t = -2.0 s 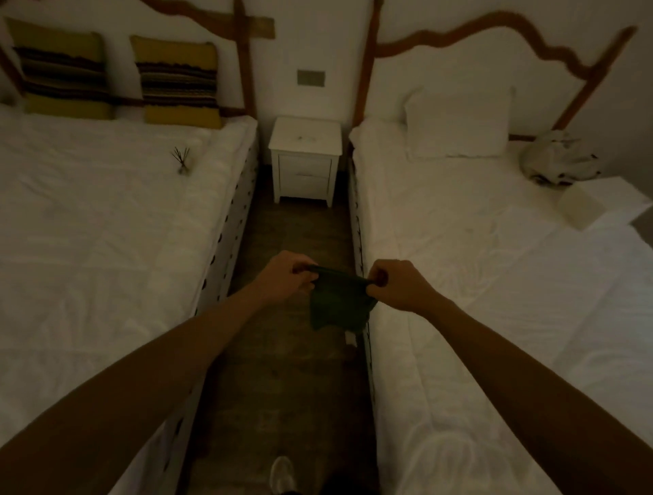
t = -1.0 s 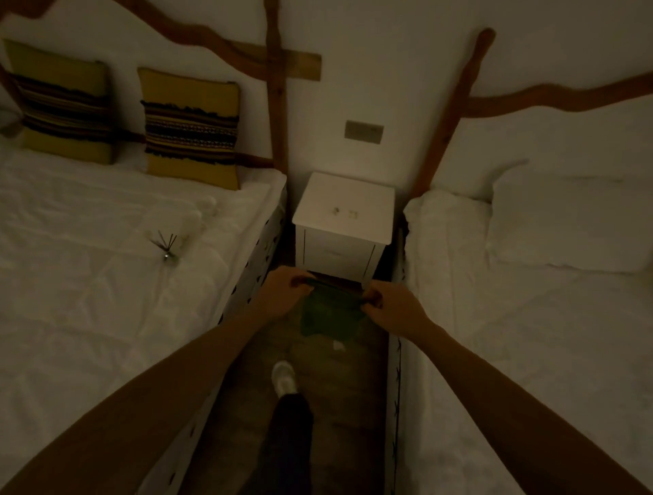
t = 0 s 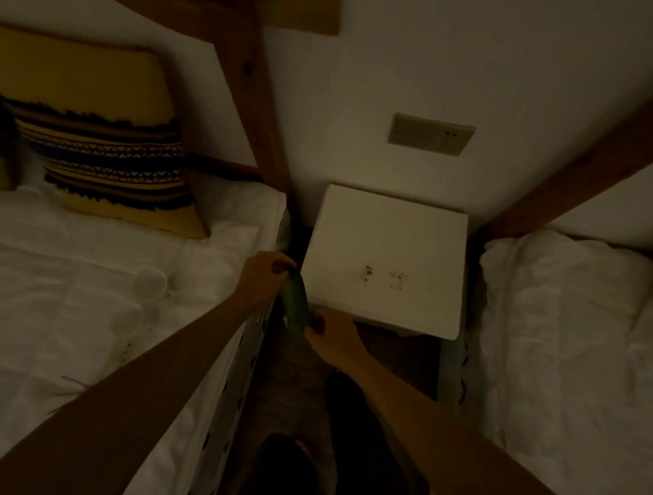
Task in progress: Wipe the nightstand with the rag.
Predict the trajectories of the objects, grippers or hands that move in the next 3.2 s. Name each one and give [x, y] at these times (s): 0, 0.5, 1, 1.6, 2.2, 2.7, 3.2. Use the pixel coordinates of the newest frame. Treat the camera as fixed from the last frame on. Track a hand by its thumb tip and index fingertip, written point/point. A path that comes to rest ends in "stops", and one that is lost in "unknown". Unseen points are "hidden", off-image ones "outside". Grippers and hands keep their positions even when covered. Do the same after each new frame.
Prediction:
dark green rag: [296, 301] [334, 283] [340, 281] [346, 215] [385, 266] [370, 253] [427, 265]
left hand: [285, 270]/[293, 266] [366, 275]/[371, 273] [309, 238]/[311, 241] [328, 214]/[325, 210] [348, 229]/[345, 215] [353, 233]/[347, 213] [377, 239]/[381, 224]
right hand: [306, 325]/[312, 326] [373, 319]/[372, 325] [320, 294]/[307, 279] [330, 205]/[335, 191] [379, 256]/[399, 248] [353, 245]/[358, 229] [424, 253]/[442, 247]

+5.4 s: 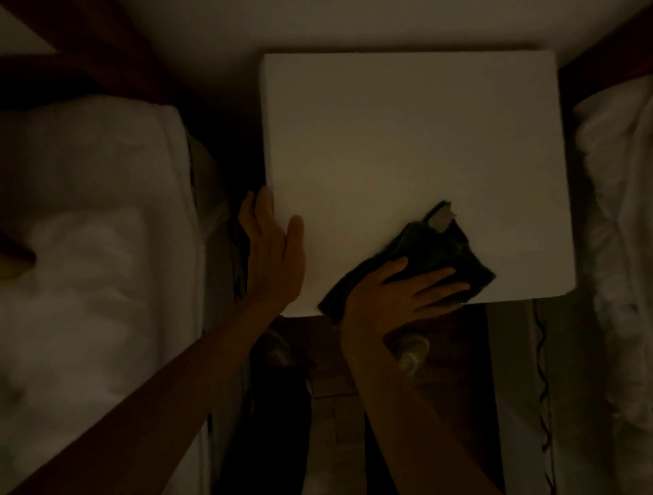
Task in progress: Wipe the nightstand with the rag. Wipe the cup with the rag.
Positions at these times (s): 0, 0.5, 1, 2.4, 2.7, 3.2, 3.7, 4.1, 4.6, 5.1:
dark green rag: hidden [295, 254] [256, 298] hidden hidden hidden hidden hidden hidden hidden

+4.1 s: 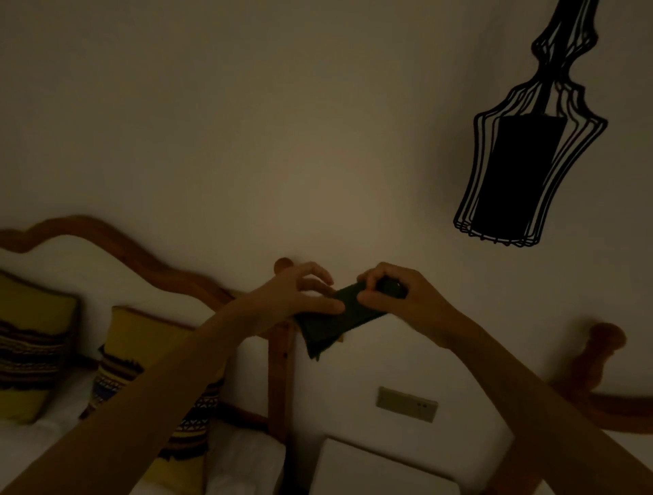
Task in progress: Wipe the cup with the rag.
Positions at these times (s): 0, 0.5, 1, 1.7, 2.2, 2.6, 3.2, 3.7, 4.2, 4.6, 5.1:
dark green rag: [345, 312] [325, 298] [310, 297] [295, 331] [270, 402] [240, 477] outside [212, 463] [227, 361] [217, 288] [154, 222]
white cup: outside outside outside outside outside outside outside [143, 492] [173, 375] [185, 283] [138, 211]
left hand: [343, 306]/[336, 290] [335, 298]/[341, 297] [285, 276]/[278, 267] [260, 317]/[257, 305] [212, 405]/[209, 400] outside outside [170, 494]/[131, 480] [186, 370]/[161, 349] [183, 266]/[168, 251] [135, 195]/[170, 198]
right hand: [363, 287]/[362, 288] [324, 278]/[316, 266] [312, 270]/[314, 263] [292, 307]/[297, 311] [263, 383]/[272, 382] [230, 458]/[238, 452] outside [205, 450]/[207, 439] [219, 347]/[223, 333] [206, 278]/[217, 248] [137, 250]/[136, 203]

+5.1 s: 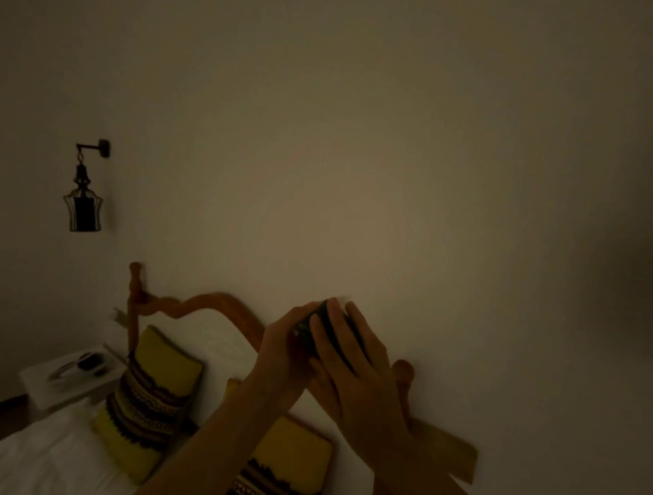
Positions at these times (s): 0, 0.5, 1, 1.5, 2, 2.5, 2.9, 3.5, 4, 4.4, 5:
dark green rag: [329, 332] [294, 289] [265, 285] [308, 296] [316, 313] [321, 276] [295, 264] [275, 266] [295, 283] [286, 279] [309, 279]
white cup: [318, 322] [271, 287] [249, 271] [271, 279] [310, 273] [294, 253] [265, 243] [242, 237] [250, 242] [238, 241] [261, 252]
left hand: [319, 307]/[343, 310] [283, 278]/[302, 282] [251, 257]/[268, 252] [284, 261]/[279, 244] [312, 254]/[321, 247] [297, 235]/[302, 232] [284, 226]/[275, 212] [257, 217]/[286, 228] [272, 230]/[271, 219] [279, 236]/[274, 222] [270, 247]/[271, 233]
right hand: [311, 357]/[318, 314] [285, 311]/[291, 268] [254, 306]/[259, 260] [313, 275]/[337, 240] [335, 268]/[348, 241] [323, 255]/[355, 223] [291, 258]/[329, 214] [278, 251]/[303, 210] [301, 258]/[307, 229] [290, 252]/[299, 222] [307, 256]/[323, 224]

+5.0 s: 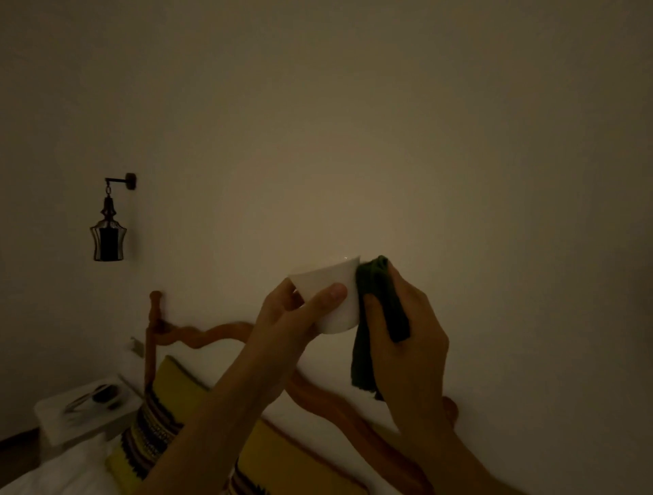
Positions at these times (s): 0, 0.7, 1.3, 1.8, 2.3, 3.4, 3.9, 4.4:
dark green rag: [375, 322] [387, 340] [342, 328] [376, 310] [324, 360] [355, 320] [327, 346] [344, 349]
white cup: [329, 294] [311, 293] [301, 298] [313, 308] [282, 285] [307, 319] [301, 325] [304, 336]
left hand: [339, 289]/[330, 272] [307, 296]/[329, 288] [307, 299]/[323, 292] [309, 306]/[319, 296] [275, 282]/[298, 281] [310, 318]/[312, 308] [297, 294]/[313, 299] [301, 354]/[318, 317]
right hand: [372, 297]/[388, 263] [377, 305]/[360, 289] [335, 302]/[339, 269] [385, 278]/[395, 257] [318, 332]/[336, 305] [364, 285]/[359, 272] [332, 310]/[348, 284] [348, 308]/[349, 287]

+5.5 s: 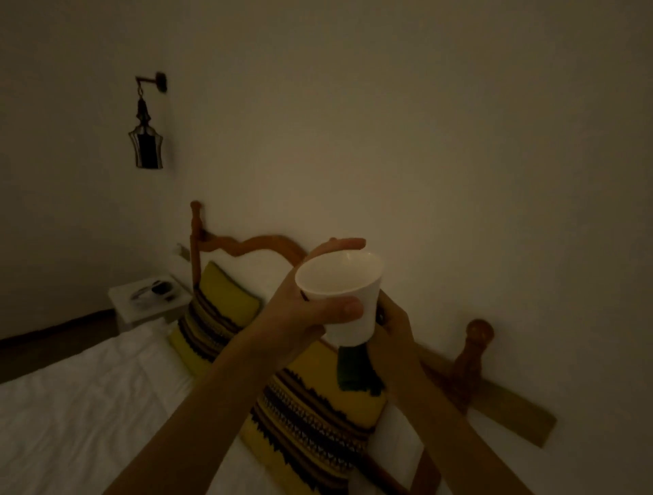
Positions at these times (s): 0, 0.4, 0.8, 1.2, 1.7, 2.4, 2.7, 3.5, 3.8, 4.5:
dark green rag: [359, 362] [324, 429] outside outside outside outside outside [381, 299] [370, 308] [362, 241]
white cup: [342, 293] [295, 421] outside outside outside outside outside hidden hidden hidden
white cup: hidden outside outside outside outside outside [253, 493] [349, 284] [343, 249] [341, 225]
left hand: [369, 316]/[366, 251] [317, 398]/[302, 394] outside/[271, 488] outside outside outside outside/[244, 470] [351, 248]/[367, 275] [354, 218]/[360, 256] [342, 177]/[365, 215]
right hand: [353, 297]/[347, 286] [328, 389]/[329, 382] [292, 481]/[294, 475] outside outside outside [301, 485]/[303, 468] [385, 273]/[396, 252] [373, 273]/[376, 250] [365, 199]/[380, 173]

